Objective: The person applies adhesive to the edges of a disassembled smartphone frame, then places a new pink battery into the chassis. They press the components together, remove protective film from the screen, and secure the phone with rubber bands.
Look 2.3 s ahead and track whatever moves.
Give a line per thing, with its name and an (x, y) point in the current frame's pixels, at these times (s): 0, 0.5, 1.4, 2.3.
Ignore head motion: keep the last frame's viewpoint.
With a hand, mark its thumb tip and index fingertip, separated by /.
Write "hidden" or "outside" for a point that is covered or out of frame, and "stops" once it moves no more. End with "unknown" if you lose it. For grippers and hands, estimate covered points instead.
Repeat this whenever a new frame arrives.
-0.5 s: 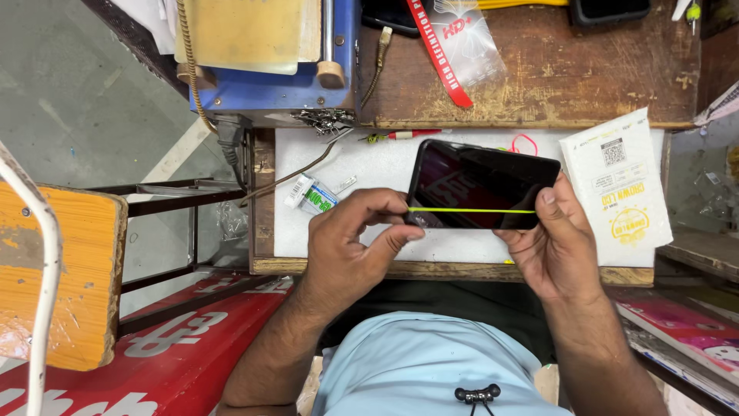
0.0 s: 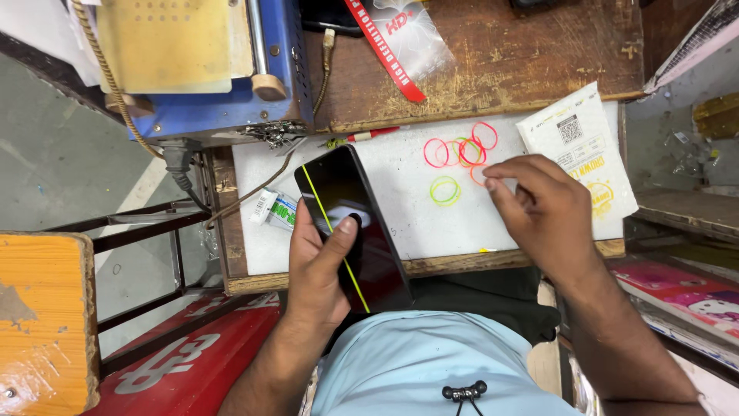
black smartphone with yellow band: (351, 229) (359, 235) (405, 242) (439, 242)
yellow-green rubber band: (445, 191) (442, 193) (449, 198) (468, 232)
left hand: (347, 219)/(335, 182) (363, 229)/(344, 189) (408, 245)/(407, 195) (434, 259)/(416, 225)
right hand: (485, 191)/(482, 181) (451, 194)/(454, 179) (455, 217)/(458, 207) (455, 294)/(442, 177)

